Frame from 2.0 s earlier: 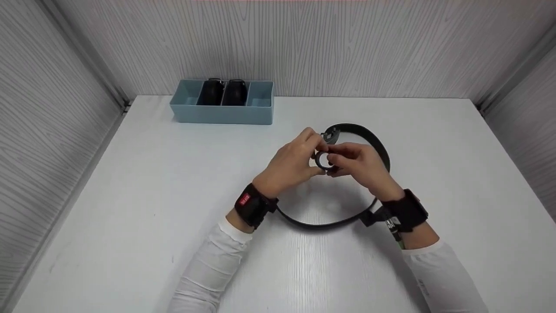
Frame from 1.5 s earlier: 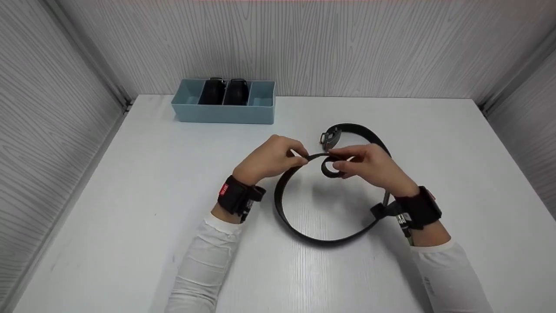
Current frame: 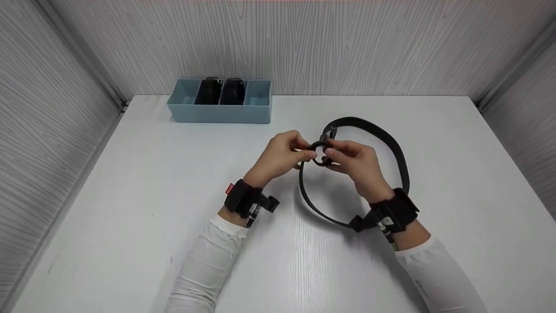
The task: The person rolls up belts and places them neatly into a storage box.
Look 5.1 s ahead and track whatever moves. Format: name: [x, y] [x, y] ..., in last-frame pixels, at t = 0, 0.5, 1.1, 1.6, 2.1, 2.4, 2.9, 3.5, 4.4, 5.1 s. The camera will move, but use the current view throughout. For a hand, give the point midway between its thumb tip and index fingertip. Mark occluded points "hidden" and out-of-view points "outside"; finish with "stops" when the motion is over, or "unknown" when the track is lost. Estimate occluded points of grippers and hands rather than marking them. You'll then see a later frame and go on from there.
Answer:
black leather belt with metal buckle: [320, 163] [318, 176] [316, 173] [319, 165] [316, 175] [318, 166] [316, 176] [317, 174] [316, 179] [319, 168]
right hand: [322, 143] [316, 155] [316, 153] [321, 145] [316, 156] [321, 146] [316, 156] [318, 154] [317, 157] [320, 147]

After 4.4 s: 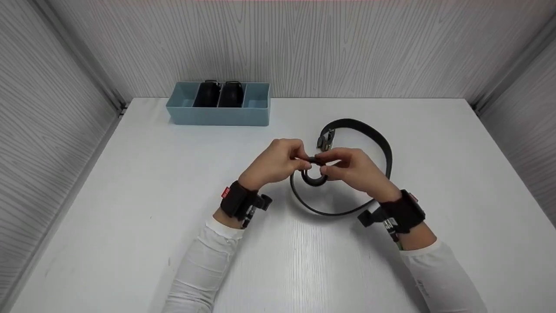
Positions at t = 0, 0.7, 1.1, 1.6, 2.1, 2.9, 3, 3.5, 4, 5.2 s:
black leather belt with metal buckle: [314, 181] [317, 171] [316, 174] [314, 175] [318, 166] [319, 168] [318, 169] [317, 180] [317, 175] [316, 181]
left hand: [305, 160] [305, 152] [307, 153] [305, 155] [306, 148] [307, 150] [306, 151] [308, 160] stops
right hand: [315, 159] [318, 149] [317, 151] [317, 152] [321, 144] [322, 144] [322, 145] [316, 155] stops

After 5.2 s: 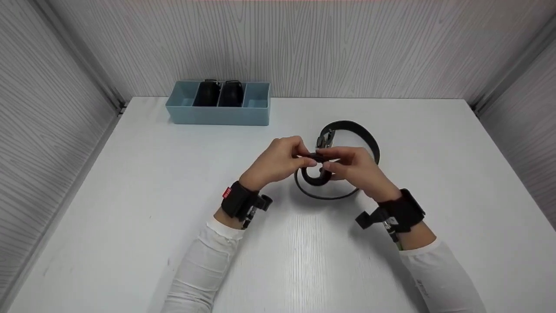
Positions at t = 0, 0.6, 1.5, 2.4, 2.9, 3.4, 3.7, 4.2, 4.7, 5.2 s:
right hand: [316, 154] [316, 157] [315, 158] [316, 156] [320, 147] [316, 155] [322, 144] [314, 160] [321, 145] [317, 153]

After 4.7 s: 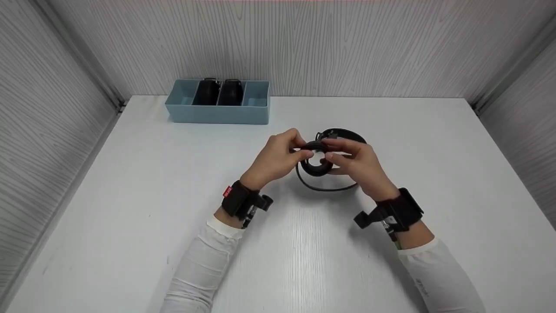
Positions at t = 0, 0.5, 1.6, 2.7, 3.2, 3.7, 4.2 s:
black leather belt with metal buckle: [317, 171] [316, 179] [318, 172] [319, 172] [315, 182] [316, 174] [315, 178]
left hand: [306, 148] [308, 155] [306, 151] [305, 152] [306, 160] [305, 152] [307, 154]
right hand: [321, 145] [317, 152] [323, 146] [322, 146] [316, 157] [320, 148] [317, 152]

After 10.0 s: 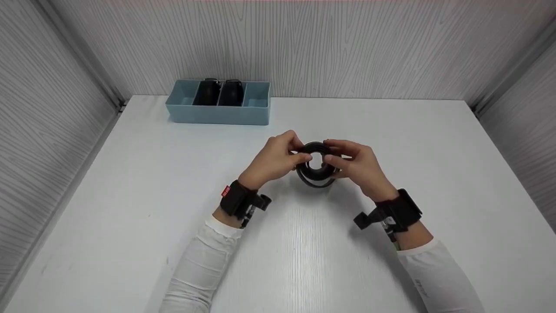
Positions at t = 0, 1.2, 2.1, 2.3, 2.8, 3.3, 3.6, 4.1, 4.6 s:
right hand: [321, 146] [317, 157] [319, 152] [318, 155] [322, 146] [320, 151] [324, 146] [319, 154] [322, 148]

